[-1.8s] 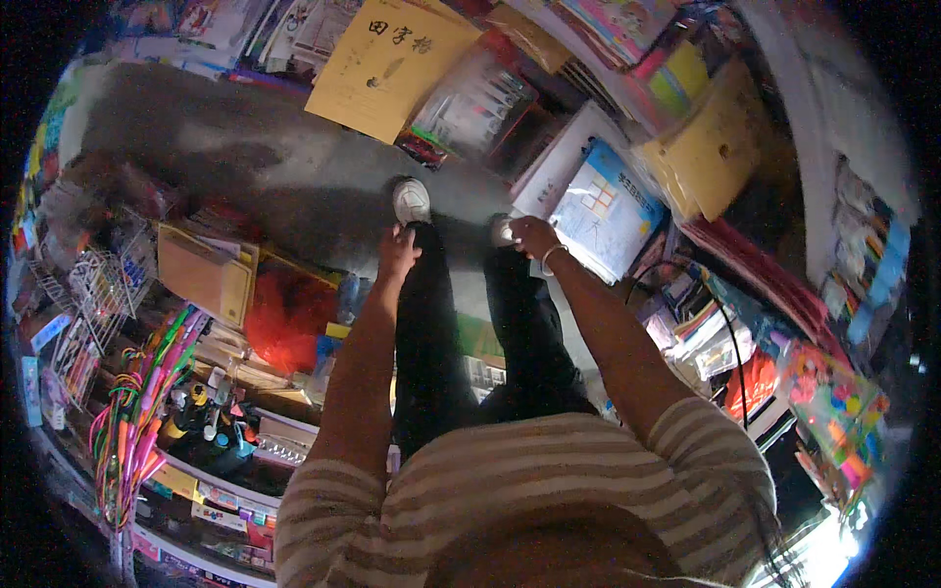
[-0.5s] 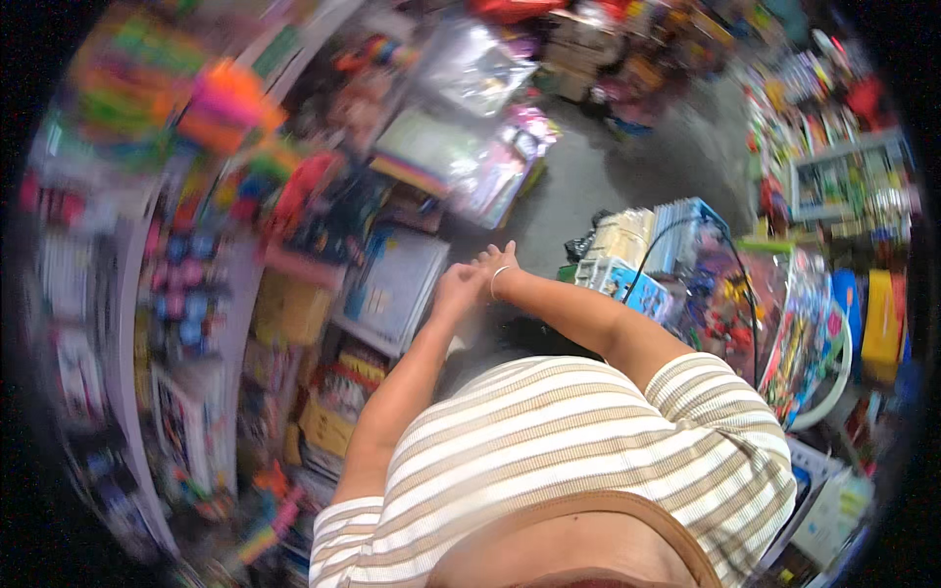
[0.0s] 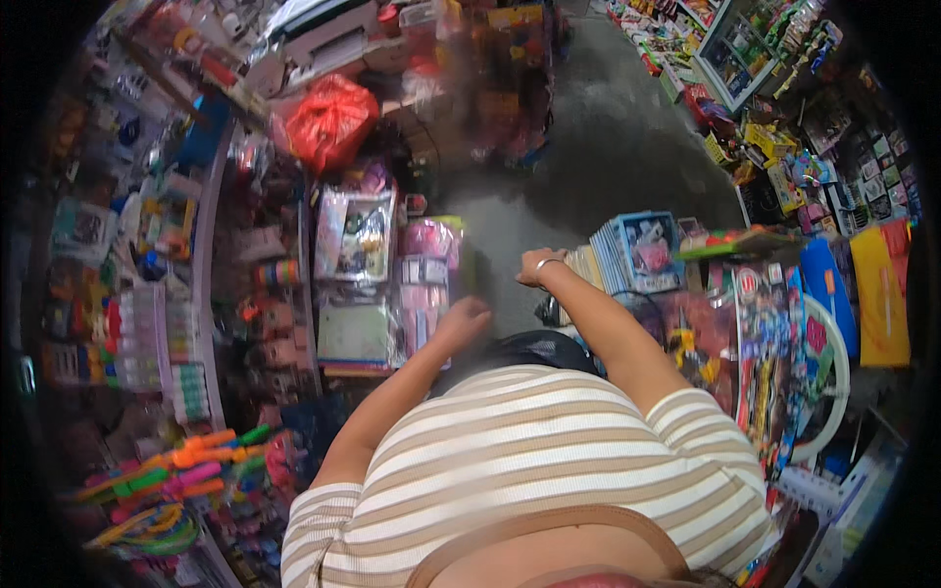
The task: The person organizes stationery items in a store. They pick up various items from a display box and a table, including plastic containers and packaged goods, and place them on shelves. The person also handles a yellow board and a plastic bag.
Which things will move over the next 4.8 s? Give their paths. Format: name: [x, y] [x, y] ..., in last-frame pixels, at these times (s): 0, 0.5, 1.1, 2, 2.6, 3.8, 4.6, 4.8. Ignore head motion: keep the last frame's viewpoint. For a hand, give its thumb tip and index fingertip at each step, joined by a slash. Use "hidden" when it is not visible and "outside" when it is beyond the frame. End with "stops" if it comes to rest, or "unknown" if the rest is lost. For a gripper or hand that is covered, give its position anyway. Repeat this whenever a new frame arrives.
left hand: [486, 314]/[480, 310] [396, 242]/[393, 241] [592, 106]/[589, 112] [584, 57]/[578, 61] [583, 13]/[578, 16] outside outside outside
right hand: [521, 278]/[529, 264] [573, 176]/[584, 183] [628, 98]/[632, 105] outside outside outside outside outside

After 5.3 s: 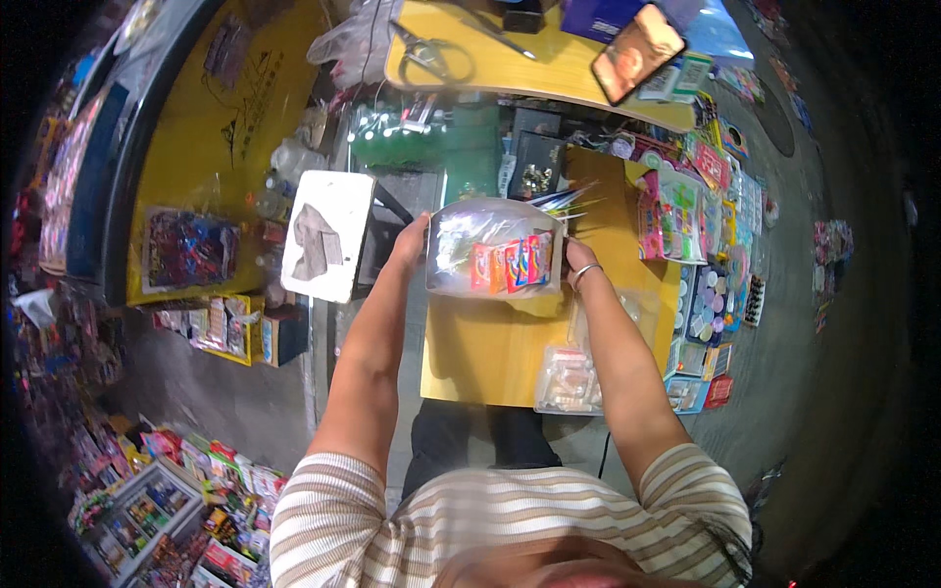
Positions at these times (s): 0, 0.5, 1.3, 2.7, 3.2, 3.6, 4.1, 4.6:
clear display box with snack packets and green and black packs: [494, 244] [481, 274] [315, 458] [194, 505] [245, 572] [272, 570] [288, 570] [291, 554]
left hand: [425, 213]/[441, 225] [417, 235]/[440, 246] [290, 430]/[308, 418] [259, 546]/[239, 521] [309, 583]/[287, 569] [327, 587]/[314, 572] [332, 573]/[341, 566] [328, 468]/[334, 455]
right hand: [560, 231]/[549, 234] [557, 262]/[546, 264] [345, 345]/[354, 358] [156, 440]/[158, 429] [202, 530]/[208, 520] [236, 536]/[234, 534] [254, 537]/[258, 532] [259, 511]/[259, 506]

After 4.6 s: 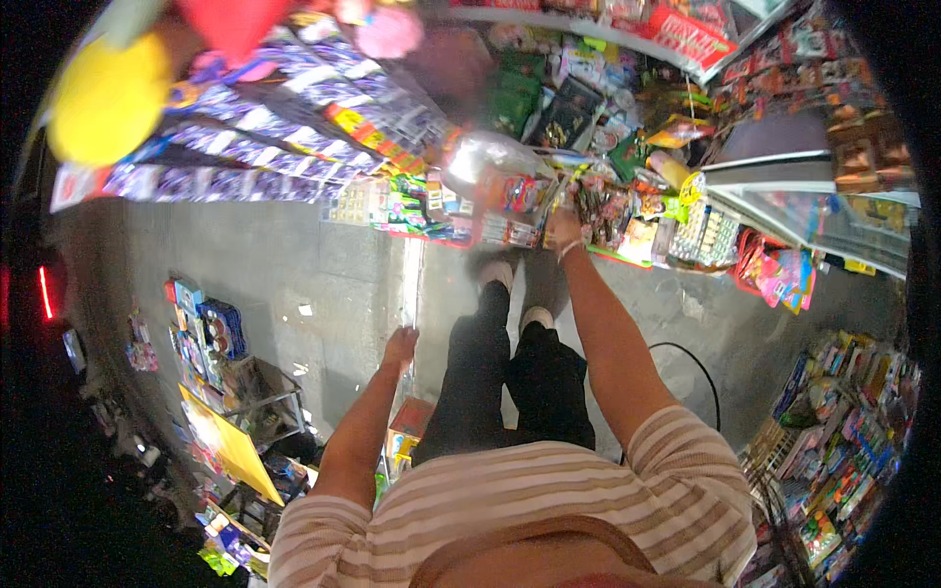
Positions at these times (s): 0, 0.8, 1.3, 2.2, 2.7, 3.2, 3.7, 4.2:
clear plastic tub of pale green items: [203, 472] [203, 472] [203, 472] [203, 472] [204, 470] [204, 478] [216, 455] [218, 448]
clear plastic tub of pastel erasers: hidden [192, 466] [192, 466] [192, 466] [205, 436] [209, 441] [223, 454] [215, 462]
left hand: [417, 329]/[416, 331] [333, 410]/[337, 401] [248, 462]/[256, 452] [219, 459]/[226, 454] [228, 430]/[237, 430] [242, 439]/[251, 442] [251, 456]/[259, 454] [244, 458]/[250, 455]
right hand: [543, 214]/[544, 215] [354, 387]/[358, 376] [271, 450]/[270, 445] [198, 428]/[197, 421] [193, 450]/[187, 446] [194, 460]/[193, 456] [199, 442]/[198, 440] [200, 451]/[199, 445]

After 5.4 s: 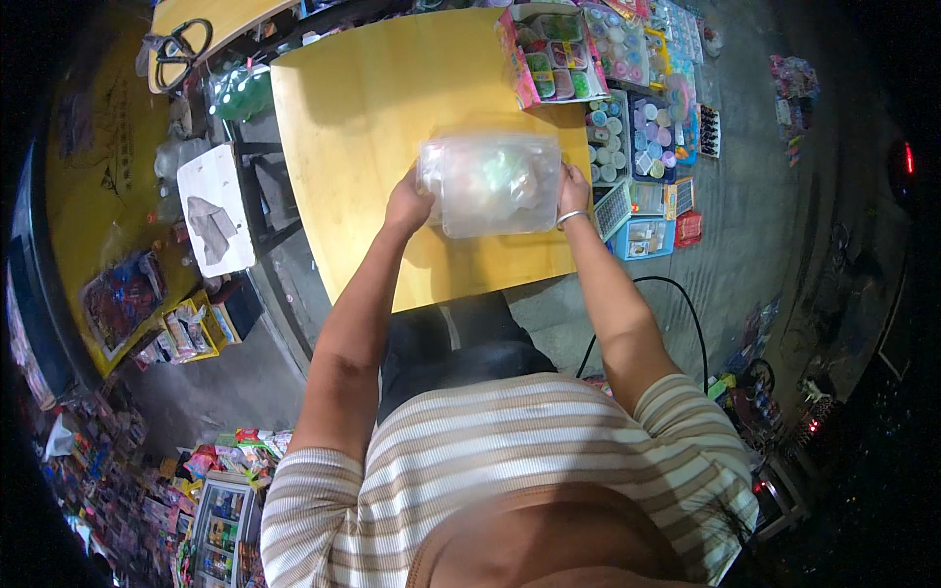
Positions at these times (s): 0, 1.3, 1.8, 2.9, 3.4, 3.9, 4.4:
clear plastic tub of pale green items: [497, 185] [437, 267] [360, 291] [296, 334] [361, 262] [366, 262] [354, 280]
clear plastic tub of pastel erasers: [482, 182] [433, 258] [367, 280] [312, 330] [371, 252] [372, 249] [386, 250]
clear plastic lid with white label: [487, 168] [487, 168] [487, 168] [390, 217] hidden hidden hidden
pink display carton of green items: [551, 54] [500, 77] [368, 198] [336, 205] [344, 202] [354, 197] [354, 202]
left hand: [429, 193]/[425, 167] [390, 268]/[381, 245] [322, 293]/[319, 272] [265, 341]/[268, 323] [326, 267]/[322, 254] [300, 237]/[331, 226] [300, 235]/[340, 226]
right hand: [559, 160]/[554, 169] [534, 119]/[527, 122] [429, 203]/[420, 192] [429, 206]/[437, 206] [440, 190]/[434, 194] [442, 183]/[427, 198] [427, 195]/[409, 202]

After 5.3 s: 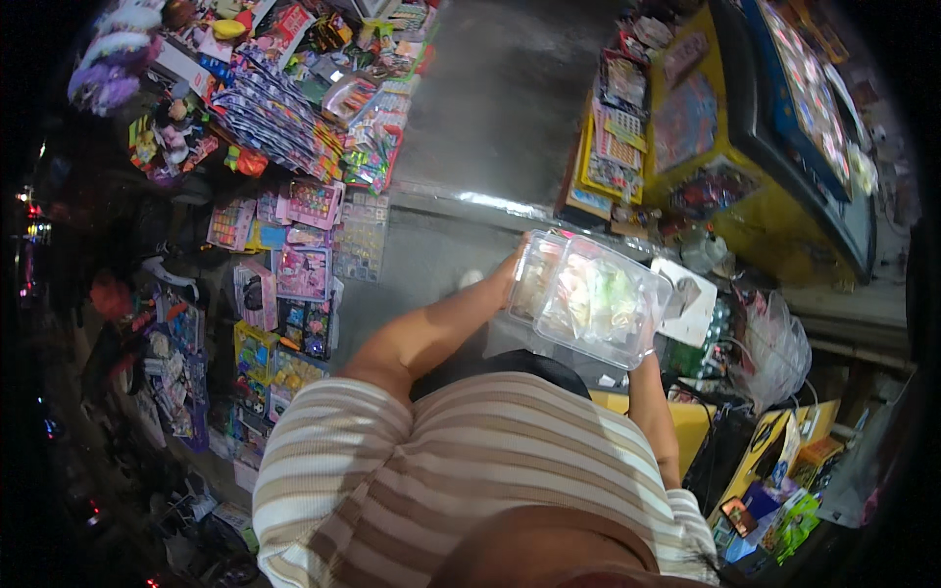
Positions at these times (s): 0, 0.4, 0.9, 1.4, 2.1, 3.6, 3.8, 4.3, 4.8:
clear plastic tub of pale green items: [595, 303] [512, 126] [487, 10] outside outside [406, 31] [396, 45] [374, 63] [364, 53]
clear plastic tub of pastel erasers: [566, 294] [485, 135] [470, 19] outside outside [407, 37] [398, 50] [377, 66] [370, 54]
pink display carton of green items: hidden hidden hidden hidden outside [394, 65] [387, 78] hidden hidden
left hand: [530, 231]/[569, 256] [466, 113]/[488, 110] [463, 32]/[463, 27] outside outside [417, 62]/[412, 61] [412, 72]/[407, 73] [395, 87]/[389, 87] [418, 74]/[419, 75]
right hand: [641, 285]/[619, 275] [556, 116]/[532, 123] [512, 8]/[500, 14] outside outside [384, 36]/[383, 47] [380, 49]/[372, 60] [348, 54]/[352, 61] [368, 30]/[363, 34]

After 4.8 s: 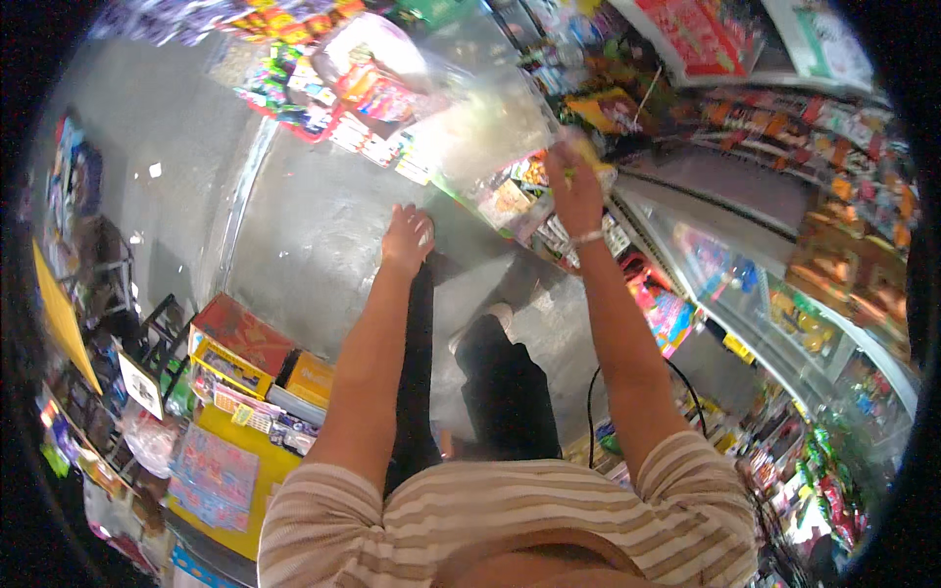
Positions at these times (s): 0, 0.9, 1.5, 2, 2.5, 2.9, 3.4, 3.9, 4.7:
left hand: [398, 209]/[419, 205] [318, 415]/[319, 407] [260, 382]/[268, 376] [202, 322]/[209, 321] [96, 328]/[103, 327] [127, 331]/[137, 329] [119, 369]/[125, 366] [77, 406]/[80, 403] [52, 400]/[60, 418]
right hand: [544, 166]/[554, 152] [228, 311]/[229, 276] [85, 221]/[94, 199] [49, 226]/[56, 215] [36, 301]/[38, 295] [52, 370]/[52, 366] [60, 386]/[56, 379] stops

